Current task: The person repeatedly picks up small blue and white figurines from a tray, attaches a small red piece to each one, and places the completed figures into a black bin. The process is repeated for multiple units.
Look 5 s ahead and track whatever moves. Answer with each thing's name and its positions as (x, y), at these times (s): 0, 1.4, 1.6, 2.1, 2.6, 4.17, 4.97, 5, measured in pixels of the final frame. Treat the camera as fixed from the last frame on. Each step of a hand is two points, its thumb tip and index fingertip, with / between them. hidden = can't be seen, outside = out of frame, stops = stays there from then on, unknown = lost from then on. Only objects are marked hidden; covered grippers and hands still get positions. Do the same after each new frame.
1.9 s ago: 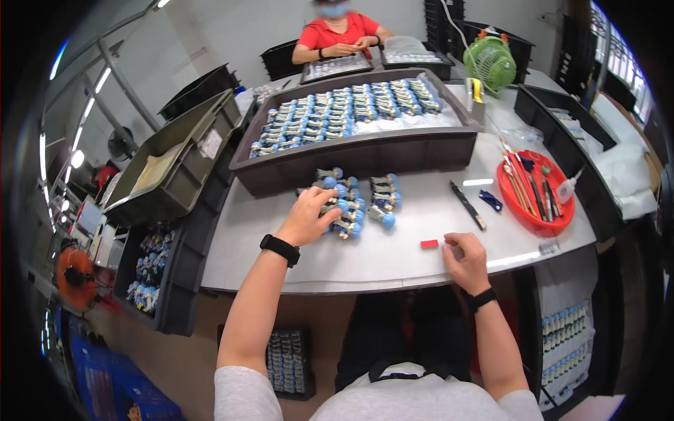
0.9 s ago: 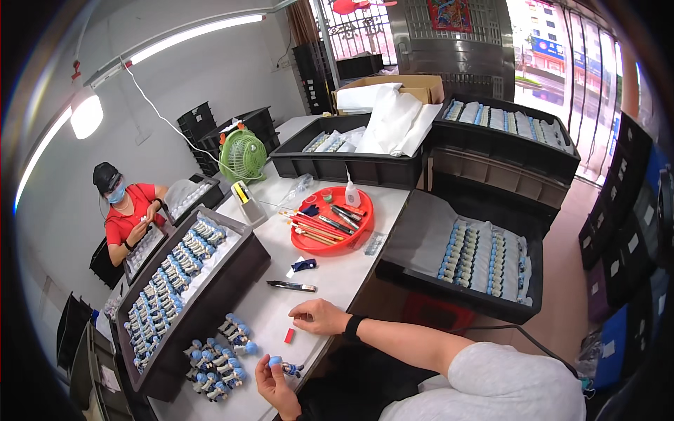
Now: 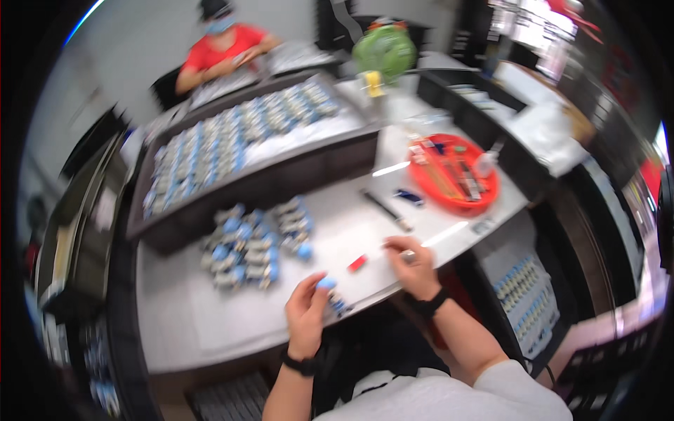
blue-haired figurine: (332, 295) (350, 291) (352, 292) (350, 291) (351, 293) (537, 266) (533, 255) (533, 255)
left hand: (323, 289)/(325, 277) (338, 295)/(334, 274) (339, 297)/(335, 276) (329, 289)/(337, 277) (331, 288)/(337, 278) (338, 278)/(337, 269) (336, 281)/(338, 277) (336, 281)/(338, 278)
right hand: (393, 250)/(389, 242) (354, 311)/(367, 274) (355, 309)/(367, 274) (354, 318)/(368, 276) (356, 314)/(365, 281) (536, 270)/(540, 266) (524, 275)/(523, 271) (518, 281)/(515, 278)

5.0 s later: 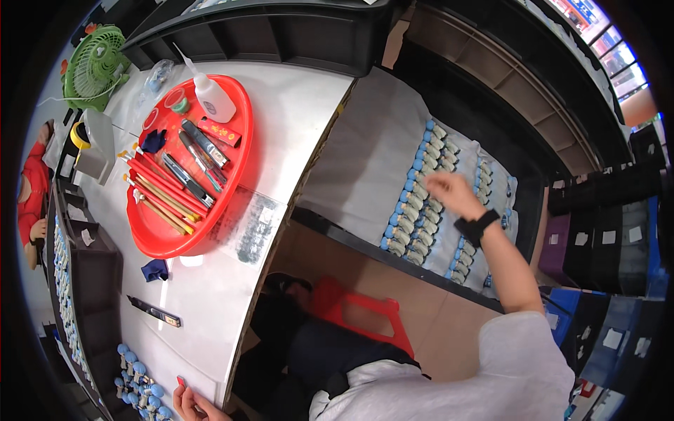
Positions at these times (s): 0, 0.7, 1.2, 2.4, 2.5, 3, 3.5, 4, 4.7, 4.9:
white liner sheet: (369, 158) (369, 158) (369, 158) (369, 158) (369, 158) (374, 146) (438, 173) (474, 195) (459, 188) (452, 193)
right hand: (431, 186)/(425, 181) (420, 230)/(407, 218) (426, 208)/(421, 203) (393, 157)/(389, 148) (374, 166)/(367, 154) (295, 193)/(294, 182) (481, 211)/(484, 205) (502, 281)/(526, 267) (456, 130)/(459, 123) (458, 133)/(458, 135)

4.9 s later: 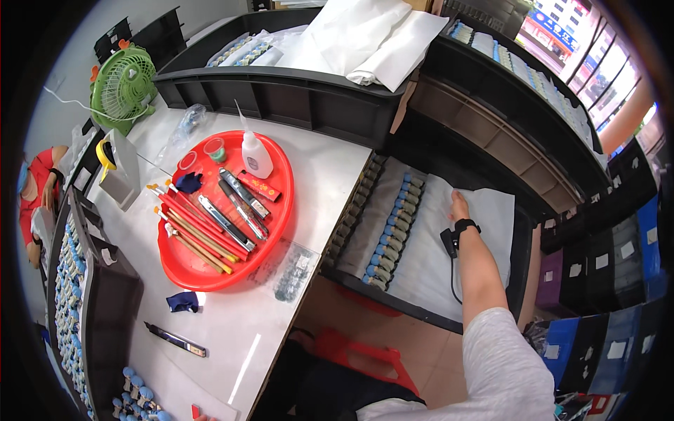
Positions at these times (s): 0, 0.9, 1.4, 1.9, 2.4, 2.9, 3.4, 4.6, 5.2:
left hand: outside/(212, 420) outside/(211, 419) outside/(210, 418) outside/(211, 418) outside/(210, 419) outside/(214, 416) outside outside outside
right hand: (452, 189)/(452, 190) (452, 201)/(450, 209) (448, 219)/(444, 227) (440, 242)/(438, 249) (429, 261)/(429, 270) (429, 247)/(429, 256) (365, 282)/(358, 260) outside outside/(177, 420)

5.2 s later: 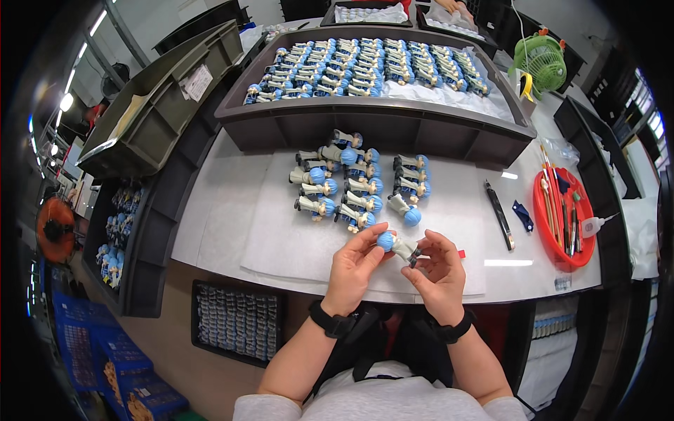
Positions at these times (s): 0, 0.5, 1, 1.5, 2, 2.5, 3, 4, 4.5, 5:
blue-haired figurine: (399, 247) (401, 247) (395, 247) (436, 261) (538, 362) (511, 369) hidden hidden hidden hidden
blue-haired figurine: (404, 210) (404, 210) (404, 210) (404, 210) (404, 210) (404, 210) (404, 210) (406, 250) (400, 252) (401, 254)
left hand: (382, 247)/(387, 225) (383, 246)/(394, 231) (382, 254)/(380, 225) (356, 247)/(359, 226) (352, 239)/(358, 227) (358, 240)/(363, 229) (374, 256)/(378, 241) (397, 249)/(407, 225) (387, 245)/(393, 227) (385, 246)/(390, 228)
right hand: (405, 271)/(424, 235) (402, 278)/(417, 245) (407, 268)/(416, 241) (437, 274)/(445, 256) (527, 368)/(534, 363) (504, 373)/(505, 374) (517, 373)/(517, 376) (423, 274)/(425, 236) (402, 280)/(412, 243) (412, 274)/(415, 245)

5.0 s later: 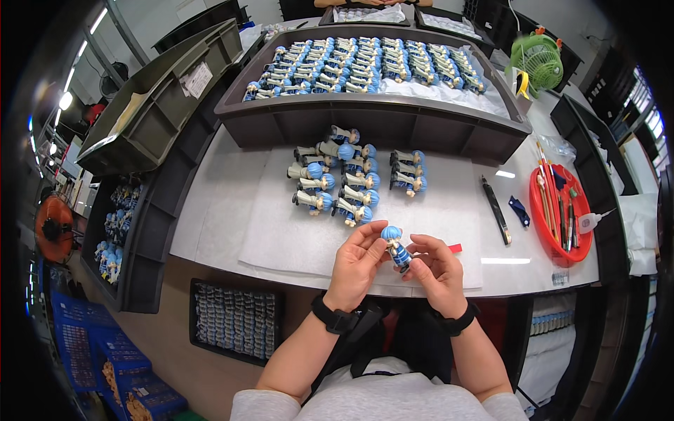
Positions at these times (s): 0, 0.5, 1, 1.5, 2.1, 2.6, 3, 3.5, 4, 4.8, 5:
blue-haired figurine: (397, 248) (396, 245) (398, 242) (398, 245) (393, 244) (542, 354) (509, 366) hidden hidden hidden hidden
blue-haired figurine: (344, 135) (344, 135) (344, 135) (344, 135) (344, 135) (344, 135) (344, 135) (344, 135) (340, 143) (418, 246) (421, 245)
left hand: (381, 240)/(386, 223) (382, 242)/(387, 223) (386, 241)/(390, 222) (386, 243)/(391, 224) (368, 246)/(367, 219) (357, 239)/(361, 223) (357, 236)/(360, 222) (378, 248)/(381, 236) (358, 157)/(359, 141) (402, 256)/(401, 251) (397, 248)/(399, 237)
right hand: (409, 267)/(411, 240) (401, 271)/(414, 235) (403, 268)/(416, 234) (400, 275)/(411, 238) (413, 259)/(414, 237) (534, 355)/(541, 351) (506, 370)/(511, 368) (510, 374)/(517, 373) (543, 344)/(548, 338) (431, 271)/(441, 235) (425, 259)/(431, 224)

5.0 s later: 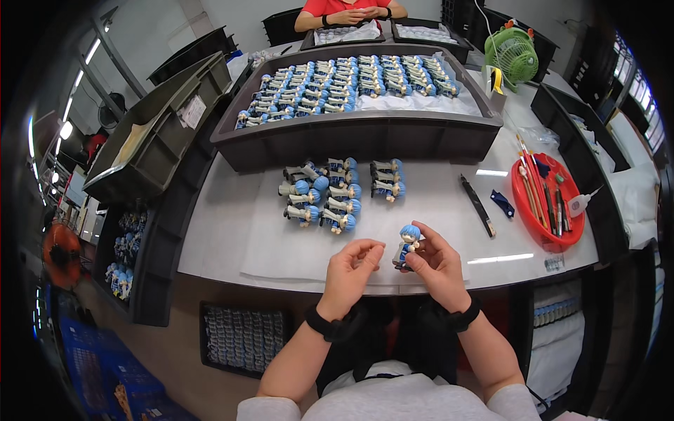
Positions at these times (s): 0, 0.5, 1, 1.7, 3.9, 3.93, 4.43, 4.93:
blue-haired figurine: (406, 246) (395, 255) (392, 257) (394, 255) (529, 357) (529, 357) hidden hidden
left hand: (380, 249)/(383, 240) (380, 240)/(388, 235) (381, 251)/(383, 236) (378, 256)/(380, 234) (345, 248)/(347, 233) (344, 249)/(346, 235) (364, 253)/(372, 242) (307, 170)/(311, 158)
right hand: (407, 257)/(411, 224) (395, 274)/(404, 229) (393, 277)/(405, 233) (391, 281)/(408, 234) (528, 360)/(531, 362) (528, 360)/(531, 361) (555, 334)/(561, 327) (491, 297)/(492, 286)

